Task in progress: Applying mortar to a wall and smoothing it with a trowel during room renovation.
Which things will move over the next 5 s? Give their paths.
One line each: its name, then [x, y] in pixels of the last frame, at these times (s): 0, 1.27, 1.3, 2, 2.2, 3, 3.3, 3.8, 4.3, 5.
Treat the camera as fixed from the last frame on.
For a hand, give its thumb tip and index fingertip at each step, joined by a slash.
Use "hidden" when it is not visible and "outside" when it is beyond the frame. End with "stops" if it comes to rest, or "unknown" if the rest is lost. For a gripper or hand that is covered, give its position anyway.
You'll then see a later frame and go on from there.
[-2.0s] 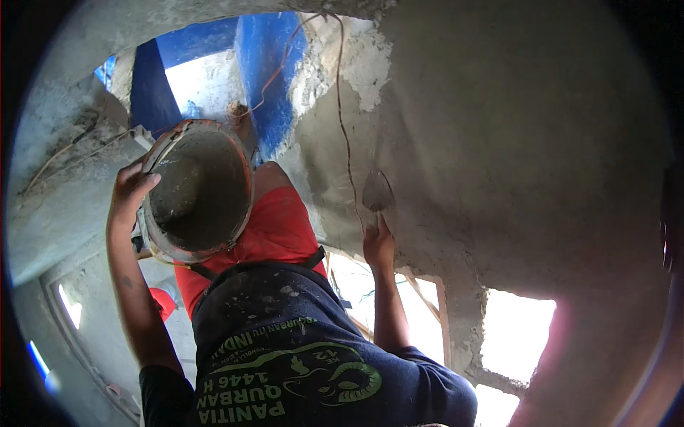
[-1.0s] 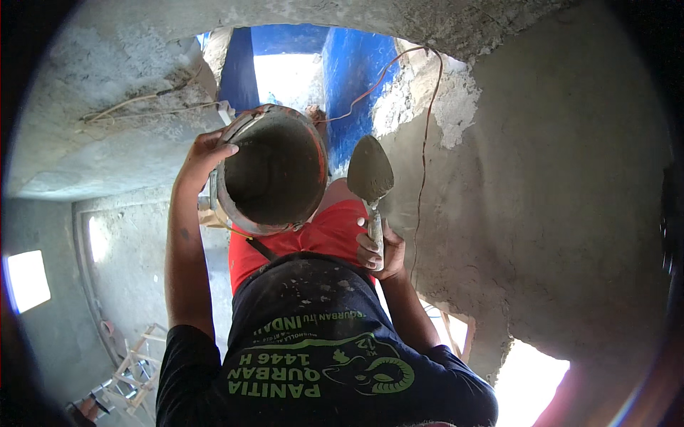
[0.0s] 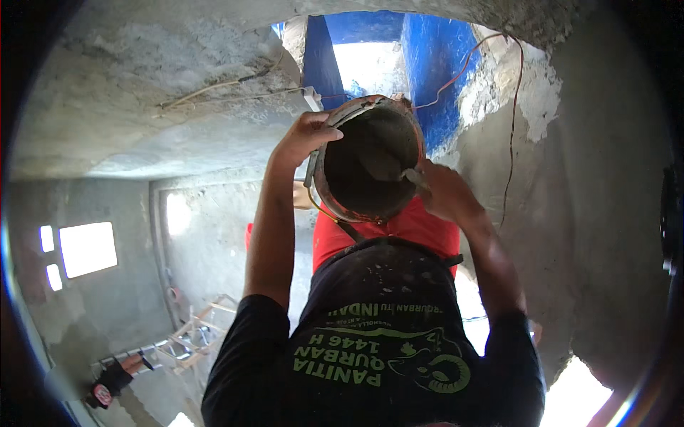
pointed mortar trowel: [385, 164] [378, 184] [378, 184] [526, 139] [560, 119] [535, 135] [549, 100] [554, 115] [565, 90] [551, 157]
left hand: [340, 136]/[344, 129] [344, 130]/[346, 128] [343, 130]/[344, 127] [342, 125]/[347, 120] [339, 128]/[345, 121] [322, 135]/[326, 127] [333, 131]/[338, 123] stops
right hand: [425, 185]/[424, 171] [421, 195]/[413, 209] [423, 197]/[411, 209] [525, 194]/[505, 187] [545, 162]/[558, 148] [522, 159]/[525, 157] [534, 126]/[535, 125] [538, 153]/[540, 151] [550, 127]/[551, 126] [533, 186]/[537, 178]

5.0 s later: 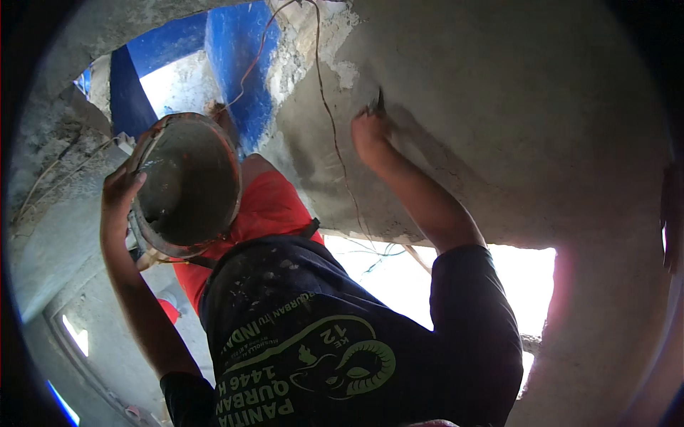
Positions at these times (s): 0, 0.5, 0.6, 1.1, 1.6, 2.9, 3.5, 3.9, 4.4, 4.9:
pointed mortar trowel: [372, 94] [376, 55] [360, 77] [372, 103] [360, 84] [217, 197] [195, 195] [192, 211] [216, 199] [217, 198]
left hand: [143, 175]/[144, 161] [145, 175]/[147, 160] [145, 177]/[147, 162] [139, 179]/[140, 165] [146, 176]/[147, 160] [155, 176]/[156, 159] [158, 177]/[159, 157] [152, 178]/[153, 168] [151, 170]/[152, 161] [147, 170]/[150, 163]
right hand: [363, 127]/[364, 119] [365, 85]/[369, 75] [354, 101]/[357, 93] [369, 127]/[369, 116] [359, 108]/[361, 99] [252, 190]/[244, 177] [221, 191]/[214, 182] [240, 208]/[231, 209] [252, 213]/[257, 220] [256, 216]/[254, 221]

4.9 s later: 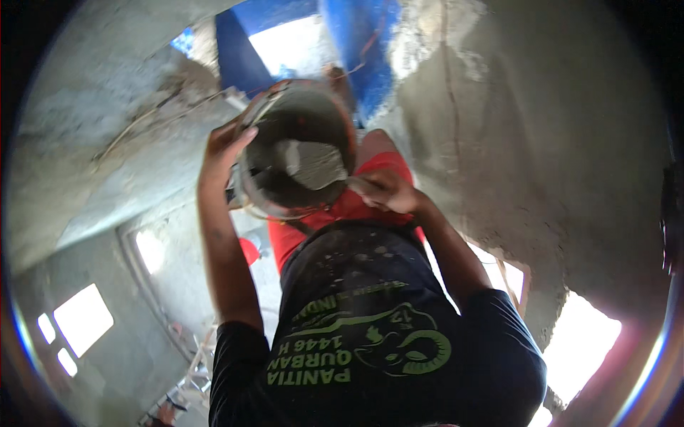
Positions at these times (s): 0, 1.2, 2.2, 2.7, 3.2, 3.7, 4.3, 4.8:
orange mortar bucket: [297, 148] [294, 151] [288, 154] [287, 154] [289, 156] [285, 156] [288, 155] [297, 152]
pointed mortar trowel: [323, 168] [471, 92] [455, 79] [472, 98] [460, 90] [480, 115] [460, 89] [464, 64]
left hand: [252, 133]/[255, 125] [247, 139]/[251, 121] [242, 143]/[247, 126] [241, 143]/[246, 124] [245, 147]/[246, 127] [235, 150]/[237, 130] [244, 150]/[245, 127] [257, 142]/[260, 125]
right hand: [359, 194]/[357, 197] [461, 123]/[453, 129] [454, 109]/[462, 100] [466, 123]/[469, 117] [455, 107]/[459, 102] [468, 140]/[471, 134] [454, 107]/[458, 105] [458, 82]/[460, 83]

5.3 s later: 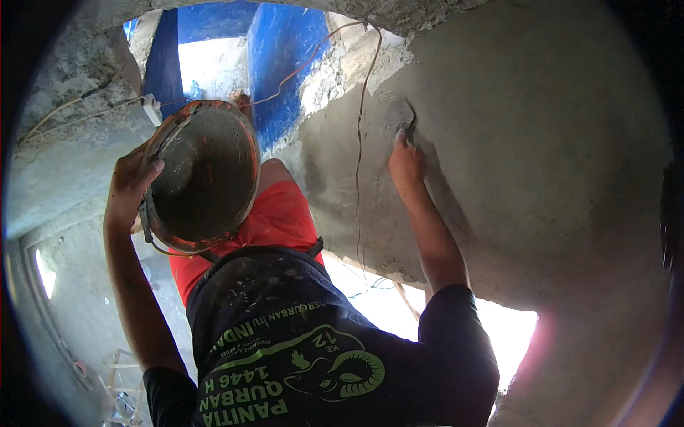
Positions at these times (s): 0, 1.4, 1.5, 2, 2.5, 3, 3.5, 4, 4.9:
orange mortar bucket: [202, 176] [202, 175] [201, 177] [193, 170] [194, 163] [187, 157] [184, 161] [179, 164] [174, 143]
pointed mortar trowel: [401, 117] [374, 106] [374, 121] [376, 174] [239, 169] [304, 176] [233, 136] [294, 146] [133, 158]
left hand: [160, 163]/[164, 140] [165, 162]/[168, 137] [162, 165]/[164, 139] [143, 168]/[146, 143] [147, 152]/[152, 144] [137, 148]/[143, 142] [131, 155]/[137, 149] [128, 162]/[134, 152] [123, 141]/[131, 135]
right hand: [395, 153]/[401, 140] [370, 119]/[372, 120] [375, 134]/[377, 134] [386, 201]/[371, 195] [288, 191]/[281, 188] [334, 198]/[336, 196] [268, 159]/[273, 173] [309, 176]/[309, 185] [159, 223]/[164, 205]

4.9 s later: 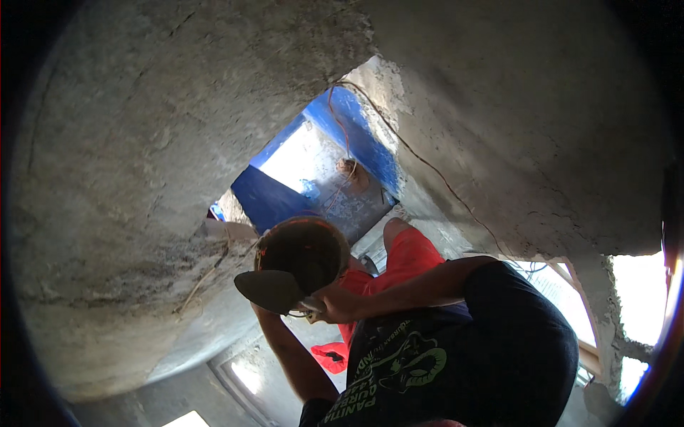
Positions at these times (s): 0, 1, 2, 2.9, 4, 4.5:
orange mortar bucket: [302, 259] [310, 239] [332, 205] [288, 135] [282, 156] [270, 167]
pointed mortar trowel: [275, 291] [278, 263] [275, 208] [452, 69] [327, 152] [302, 170]
left hand: [264, 280]/[268, 272] [278, 249]/[282, 250] [306, 212]/[300, 195] [267, 81]/[251, 39] [259, 88]/[250, 50] [261, 89]/[250, 49]
right hand: [314, 320]/[313, 307] [318, 283]/[317, 272] [311, 228]/[310, 220] [471, 129]/[481, 116] [342, 117]/[331, 114] [325, 135]/[321, 129]

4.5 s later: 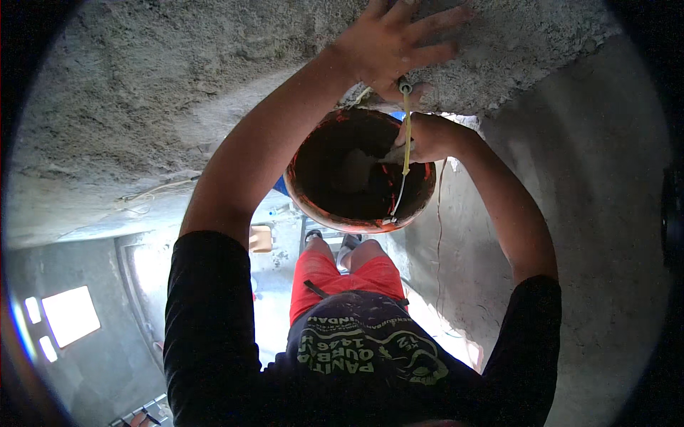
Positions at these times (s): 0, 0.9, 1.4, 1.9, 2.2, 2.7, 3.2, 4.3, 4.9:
orange mortar bucket: [359, 170] [407, 169] [402, 169] [390, 173] [385, 170] [392, 170] stops
pointed mortar trowel: [361, 169] [528, 182] [505, 193] [552, 186] [543, 192] [624, 154] [628, 155] [597, 169] [581, 314]
left hand: [409, 89]/[442, 52] [433, 80]/[444, 43] [425, 65]/[442, 37] [420, 60]/[440, 32] [414, 59]/[429, 29] [414, 63]/[432, 30] [412, 66]/[435, 33] [408, 68]/[433, 34] [408, 68]/[427, 37]
right hand: [407, 161]/[404, 149] [503, 229]/[512, 218] [483, 235]/[497, 228] [512, 226]/[522, 221] [504, 234]/[519, 228] [582, 191]/[581, 193] [605, 183]/[599, 193] [575, 192]/[574, 199] [540, 351]/[541, 331]

